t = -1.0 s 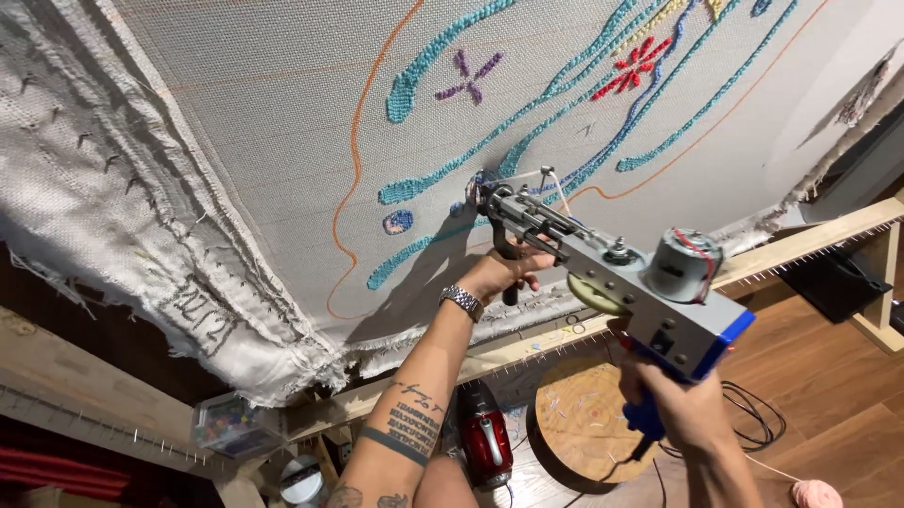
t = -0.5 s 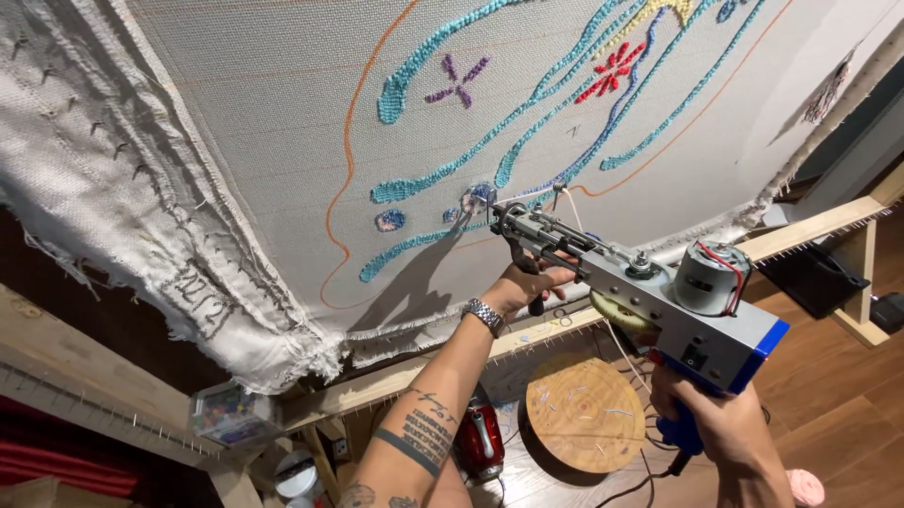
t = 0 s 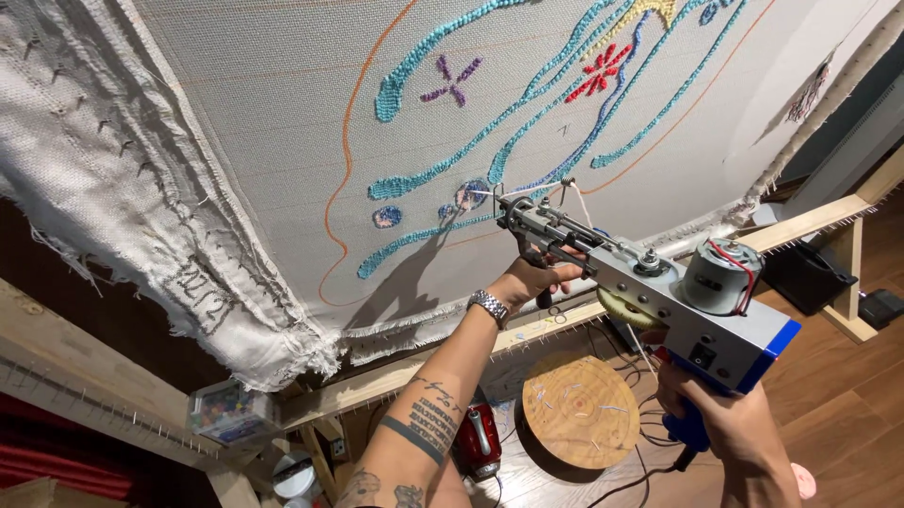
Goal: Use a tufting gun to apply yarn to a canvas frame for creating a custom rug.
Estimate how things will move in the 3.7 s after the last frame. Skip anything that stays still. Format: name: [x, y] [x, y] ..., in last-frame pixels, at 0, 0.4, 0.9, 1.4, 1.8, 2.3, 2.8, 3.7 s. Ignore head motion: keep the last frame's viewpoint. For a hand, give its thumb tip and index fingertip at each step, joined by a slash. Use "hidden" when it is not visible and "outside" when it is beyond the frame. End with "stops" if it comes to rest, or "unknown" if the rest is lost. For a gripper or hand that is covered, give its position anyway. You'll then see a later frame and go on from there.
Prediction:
grey and blue tufting gun: [658, 294] [652, 309] [704, 313] [712, 320] [690, 326] stops
left hand: [579, 271]/[581, 271] [572, 296]/[574, 284] [467, 210]/[466, 198] [457, 221]/[457, 217] [482, 239]/[474, 239] [468, 207]/[467, 201] [459, 223]/[457, 221] [450, 211]/[451, 205]
right hand: [665, 367]/[655, 349] [667, 388]/[663, 374] [702, 396]/[685, 372] [711, 402]/[695, 379] [698, 412]/[678, 383] [700, 415]/[684, 388] stops

